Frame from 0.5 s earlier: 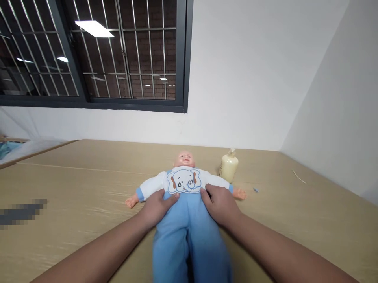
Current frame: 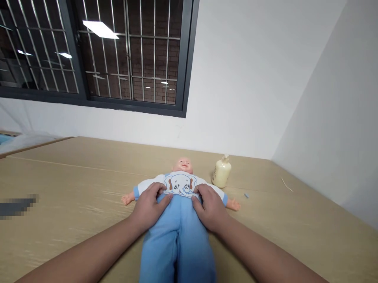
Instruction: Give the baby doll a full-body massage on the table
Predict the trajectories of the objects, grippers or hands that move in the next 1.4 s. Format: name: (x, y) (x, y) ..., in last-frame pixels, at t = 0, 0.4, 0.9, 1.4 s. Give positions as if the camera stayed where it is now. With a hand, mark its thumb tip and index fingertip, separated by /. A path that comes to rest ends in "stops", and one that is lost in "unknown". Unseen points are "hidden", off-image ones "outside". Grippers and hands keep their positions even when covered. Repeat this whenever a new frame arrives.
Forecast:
baby doll in blue and white outfit: (180, 201) (180, 216) (180, 216) (180, 213)
left hand: (171, 194)/(167, 194) (172, 195)/(161, 208) (177, 175)/(174, 167) (184, 168)/(181, 170)
right hand: (195, 198)/(194, 196) (192, 205)/(205, 210) (196, 173)/(202, 163) (188, 168)/(186, 168)

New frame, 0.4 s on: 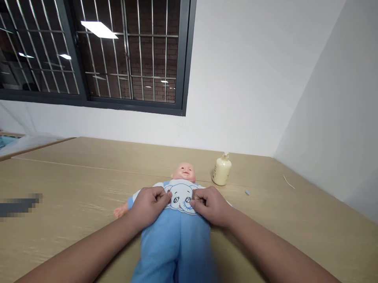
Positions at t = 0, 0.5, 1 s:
left hand: (172, 194)/(161, 207) (177, 174)/(173, 166) (183, 167)/(181, 169)
right hand: (192, 203)/(204, 208) (195, 172)/(201, 162) (188, 167)/(186, 166)

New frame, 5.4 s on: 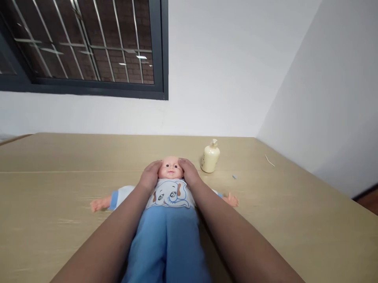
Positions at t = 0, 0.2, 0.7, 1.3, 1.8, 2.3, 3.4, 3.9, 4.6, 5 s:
left hand: (162, 162)/(167, 163) (163, 163)/(166, 163) (162, 165)/(163, 162) (159, 164)/(159, 159) (170, 163)/(167, 160) (166, 166)/(166, 160) (171, 164)/(167, 158) (166, 164)/(166, 158) (171, 164)/(168, 160) (166, 167)/(168, 160)
right hand: (179, 160)/(176, 161) (174, 163)/(176, 160) (173, 163)/(176, 160) (174, 162)/(176, 160) (170, 164)/(176, 159) (175, 166)/(177, 160) (172, 165)/(175, 158) (175, 165)/(176, 157) (171, 164)/(175, 158) (175, 166)/(176, 158)

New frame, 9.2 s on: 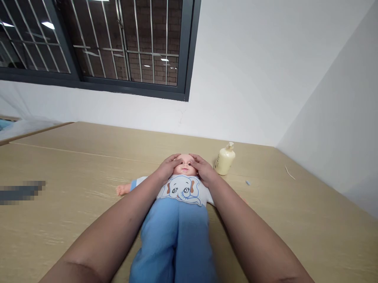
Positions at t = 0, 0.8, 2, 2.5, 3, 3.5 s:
left hand: (184, 161)/(184, 157) (185, 175)/(181, 155) (186, 173)/(183, 155) (180, 168)/(182, 156) (183, 166)/(181, 155) (184, 173)/(181, 155)
right hand: (189, 161)/(188, 155) (184, 175)/(195, 153) (183, 174)/(193, 152) (187, 170)/(193, 153) (189, 163)/(192, 153) (184, 174)/(190, 152)

